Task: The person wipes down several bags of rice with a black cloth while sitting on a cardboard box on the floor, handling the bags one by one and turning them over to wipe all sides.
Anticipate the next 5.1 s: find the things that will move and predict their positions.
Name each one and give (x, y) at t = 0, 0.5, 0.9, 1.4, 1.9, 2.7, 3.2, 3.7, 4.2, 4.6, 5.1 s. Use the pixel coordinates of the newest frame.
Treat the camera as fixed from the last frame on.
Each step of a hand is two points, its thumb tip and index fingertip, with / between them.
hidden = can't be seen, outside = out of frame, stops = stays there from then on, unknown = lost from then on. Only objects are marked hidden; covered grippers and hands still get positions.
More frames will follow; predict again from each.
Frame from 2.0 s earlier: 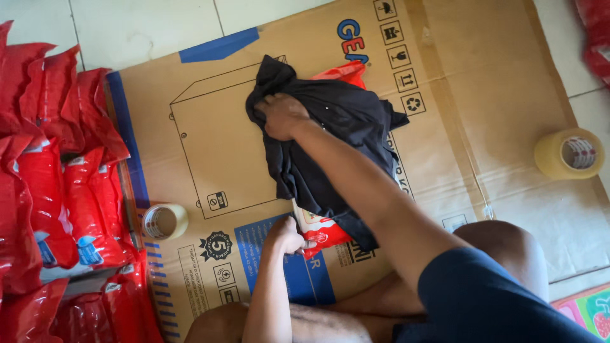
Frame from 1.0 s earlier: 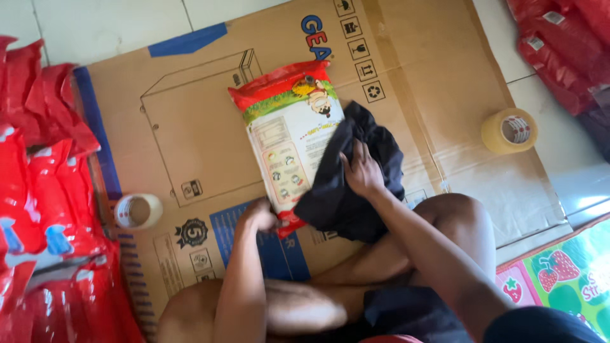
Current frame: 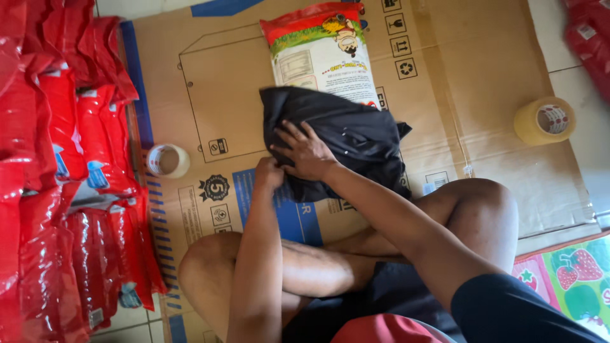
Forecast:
black cloth: (338, 141) (376, 136) (385, 144) (334, 135) (322, 85) (353, 97) (370, 145) (344, 147) (373, 147) (378, 143) (346, 80)
left hand: (285, 168)/(282, 166) (290, 171)/(290, 167) (290, 168)/(288, 166) (296, 178)/(296, 174) (292, 172)/(293, 174) (292, 174)/(293, 173) (293, 170)/(291, 169) (291, 170)/(289, 167) (287, 169)/(286, 167) (315, 141)/(292, 114) (314, 150)/(292, 116)
right hand: (284, 170)/(274, 148) (365, 151)/(346, 128) (353, 155)/(344, 134) (288, 146)/(283, 126) (263, 62)/(259, 34) (336, 54)/(359, 31) (351, 134)/(364, 106) (299, 164)/(291, 147) (360, 138)/(363, 113) (353, 116)/(371, 88) (293, 40)/(305, 15)

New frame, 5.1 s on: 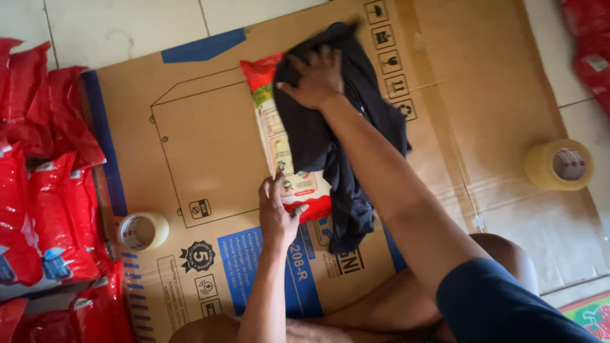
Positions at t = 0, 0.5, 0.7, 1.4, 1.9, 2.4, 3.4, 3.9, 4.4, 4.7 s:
black cloth: (338, 124) (334, 126) (344, 122) (369, 187) (372, 197) (363, 203) (318, 127) (344, 130) (373, 213) (356, 190)
left hand: (307, 204)/(280, 171) (307, 204)/(279, 171) (308, 205)/(280, 171) (307, 201)/(268, 170) (309, 204)/(275, 182) (307, 207)/(275, 186) (299, 199)/(276, 197) stops
right hand: (276, 86)/(289, 55) (278, 80)/(290, 57) (305, 78)/(325, 46) (339, 177)/(363, 141) (345, 188)/(365, 155) (314, 211)/(321, 173) (250, 84)/(262, 63) (327, 76)/(347, 48) (353, 185)/(374, 153) (316, 152)/(349, 110)

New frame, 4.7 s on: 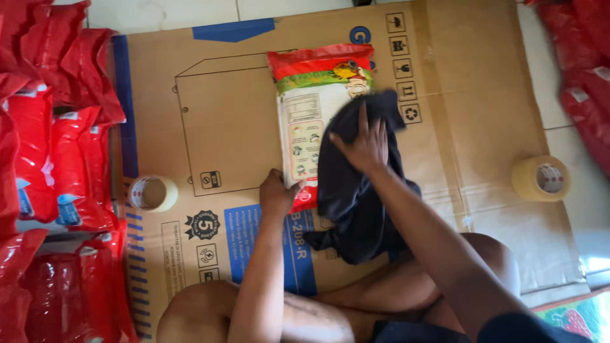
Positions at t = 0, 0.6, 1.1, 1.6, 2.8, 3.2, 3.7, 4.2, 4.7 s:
black cloth: (362, 179) (340, 118) (344, 119) (355, 132) (360, 196) (360, 195) (391, 211) (420, 186) (383, 210)
red and white rice bag: (329, 127) (332, 126) (331, 126) (330, 128) (331, 134) (329, 129) (326, 137) (339, 147) (345, 139)
left hand: (304, 183)/(285, 179) (308, 185)/(287, 182) (305, 186)/(288, 184) (305, 185)/(287, 184) (280, 214)/(284, 211) (279, 215)/(280, 208) (308, 228)/(304, 223) (375, 241)/(369, 235) (300, 133)/(270, 115)
right hand: (330, 140)/(364, 106) (275, 78)/(288, 54) (288, 70)/(303, 60) (336, 75)/(363, 54) (301, 215)/(290, 179) (316, 213)/(306, 176) (379, 187)/(388, 166) (386, 181)/(395, 165) (353, 220)/(346, 203)

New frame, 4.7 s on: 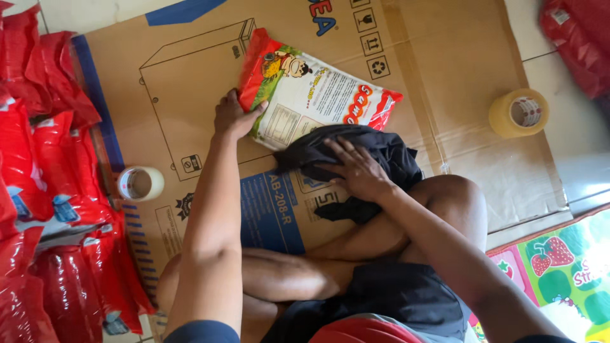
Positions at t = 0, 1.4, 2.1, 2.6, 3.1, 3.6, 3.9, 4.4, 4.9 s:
black cloth: (355, 167) (353, 154) (359, 151) (294, 161) (285, 163) (254, 137) (257, 133) (337, 99) (353, 137)
red and white rice bag: (315, 103) (295, 113) (294, 110) (294, 107) (295, 108) (300, 109) (300, 108) (293, 117) (287, 111)
left hand: (267, 103)/(236, 91) (247, 176)/(246, 178) (259, 189)/(252, 186) (250, 189)/(245, 183) (232, 172)/(237, 162) (236, 174)/(241, 166) (240, 171)/(242, 163) (238, 169)/(238, 162) (246, 178)/(250, 180)
right hand: (327, 181)/(319, 165) (323, 155)/(313, 127) (307, 158)/(300, 129) (257, 183)/(238, 158) (254, 186)/(233, 165) (214, 132)/(207, 116) (213, 114)/(206, 96) (309, 47)/(325, 38) (340, 114)/(354, 93)

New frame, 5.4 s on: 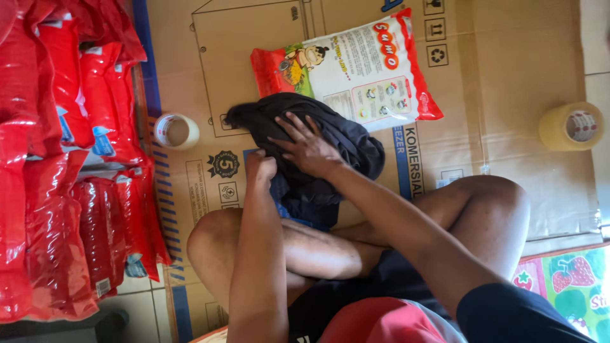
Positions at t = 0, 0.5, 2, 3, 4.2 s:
black cloth: (310, 152) (408, 125) (420, 102) (343, 112) (330, 83)
left hand: (270, 161)/(274, 155) (272, 150)/(264, 149) (286, 134)/(273, 138) (272, 148)/(272, 150) (265, 149)/(268, 152)
right hand: (284, 156)/(275, 141) (388, 101)/(404, 74) (402, 91)/(412, 72) (311, 143)/(301, 112) (269, 98)/(263, 64)

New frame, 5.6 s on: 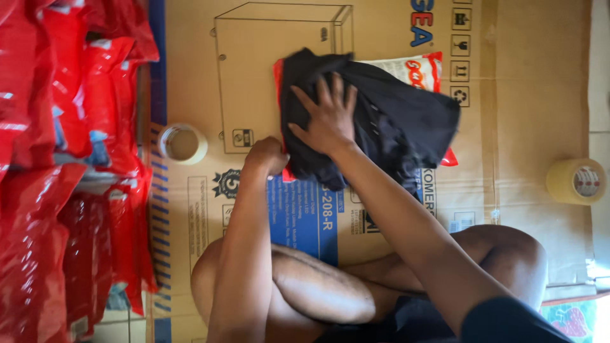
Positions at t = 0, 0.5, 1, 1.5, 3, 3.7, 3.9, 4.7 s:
black cloth: (367, 122) (403, 121) (433, 139) (406, 153) (381, 161) (401, 155) (439, 158) (375, 145)
left hand: (289, 156)/(280, 155) (299, 140)/(286, 162) (307, 162)/(291, 162) (287, 179)/(281, 171) (287, 177)/(287, 167) (291, 177)/(285, 166) (292, 176)/(285, 166) (286, 168)/(279, 165)
right hand: (292, 127)/(293, 87) (367, 62)/(379, 62) (416, 110)/(442, 87) (347, 162)/(361, 127) (324, 182)/(308, 161) (375, 166)/(366, 144) (431, 157)/(423, 131) (313, 180)/(301, 143)

